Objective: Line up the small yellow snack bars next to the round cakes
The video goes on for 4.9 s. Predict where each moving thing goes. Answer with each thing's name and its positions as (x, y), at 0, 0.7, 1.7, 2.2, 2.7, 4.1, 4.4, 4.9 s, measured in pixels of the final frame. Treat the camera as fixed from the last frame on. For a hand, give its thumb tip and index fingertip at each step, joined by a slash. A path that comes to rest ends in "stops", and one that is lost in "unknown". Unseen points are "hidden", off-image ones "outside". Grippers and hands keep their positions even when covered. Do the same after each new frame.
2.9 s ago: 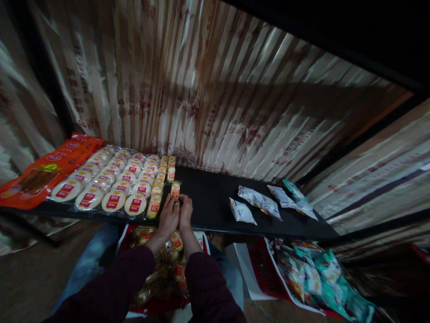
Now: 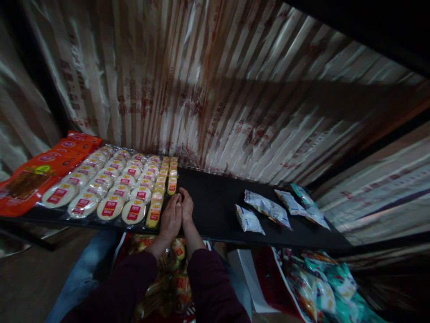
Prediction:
left hand: (178, 204)/(181, 195) (174, 249)/(181, 234) (145, 302)/(150, 286) (150, 291)/(151, 281) (145, 294)/(148, 277) (152, 299)/(146, 291) (151, 297)/(144, 293) (151, 296)/(145, 287)
right hand: (180, 197)/(179, 189) (178, 233)/(174, 222) (163, 286)/(159, 272) (162, 284)/(166, 261) (161, 284)/(156, 278) (163, 282)/(168, 275) (159, 289)/(160, 288) (158, 291)/(159, 281)

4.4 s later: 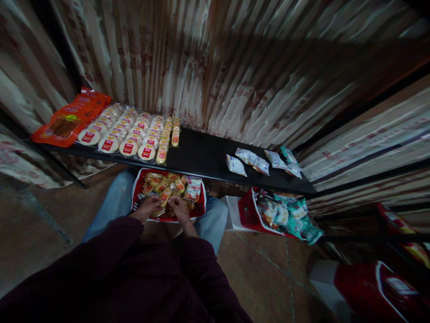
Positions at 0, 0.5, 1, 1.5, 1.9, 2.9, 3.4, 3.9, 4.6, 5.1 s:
small yellow snack bar: (165, 196) (165, 196) (165, 196) (161, 196) (160, 198) (165, 198) (170, 195) (170, 195) (171, 187) (180, 166)

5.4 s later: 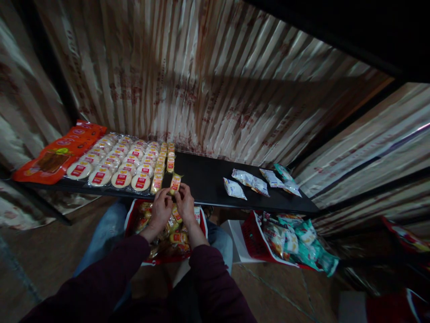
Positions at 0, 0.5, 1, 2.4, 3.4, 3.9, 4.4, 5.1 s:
small yellow snack bar: (175, 185) (173, 177) (172, 171) (170, 169) (169, 173) stops
small yellow snack bar: hidden hidden hidden hidden hidden (160, 245) (158, 236) (159, 236)
left hand: (168, 198)/(172, 190) (171, 190)/(173, 182) (175, 184)/(176, 179) (174, 179)/(175, 175) (177, 200)/(181, 194) (161, 255)/(164, 247) (160, 238)/(159, 231) (157, 245)/(161, 230)
right hand: (177, 192)/(179, 185) (176, 185)/(177, 177) (176, 181)/(176, 174) (177, 176)/(174, 166) (181, 193)/(175, 188) (167, 243)/(162, 240) (166, 238)/(164, 226) (166, 238)/(167, 222)

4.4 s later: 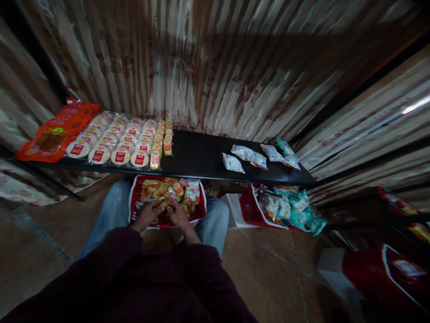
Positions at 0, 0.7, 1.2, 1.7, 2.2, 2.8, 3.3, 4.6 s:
left hand: (164, 207)/(163, 202) (161, 213)/(164, 202) (159, 203)/(159, 203) (159, 203)/(160, 205) (154, 199)/(157, 201) (158, 203)/(156, 202) (160, 205)/(158, 203) (155, 202)/(157, 198)
right hand: (169, 208)/(166, 198) (169, 208)/(169, 195) (169, 207)/(169, 196) (166, 206)/(167, 197) (168, 203)/(167, 205) (163, 207)/(166, 211) (163, 208)/(166, 205) (163, 207)/(161, 206)

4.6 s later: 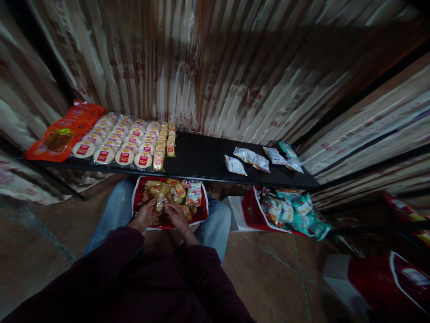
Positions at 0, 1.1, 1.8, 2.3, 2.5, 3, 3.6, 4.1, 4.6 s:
small yellow snack bar: (161, 202) (167, 201) (171, 182) (173, 157) (172, 155) (172, 153) (171, 151) (170, 155) (170, 155)
left hand: (157, 203)/(159, 199) (165, 210)/(164, 202) (167, 190)/(168, 182) (172, 169)/(174, 161) (173, 166)/(174, 160) (174, 171)/(178, 160) (167, 167)/(168, 155) (170, 162)/(169, 150) (169, 164)/(171, 150)

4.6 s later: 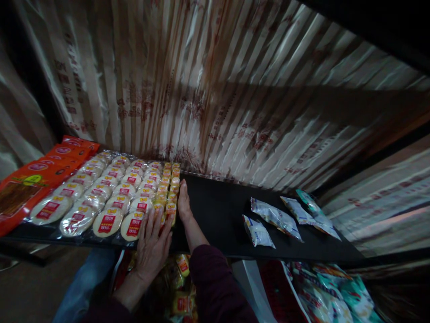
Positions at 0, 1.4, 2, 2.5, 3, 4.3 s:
left hand: (168, 233)/(173, 215) (167, 253)/(175, 233) (145, 322)/(150, 310) outside (126, 307)/(134, 295) (145, 305)/(143, 299)

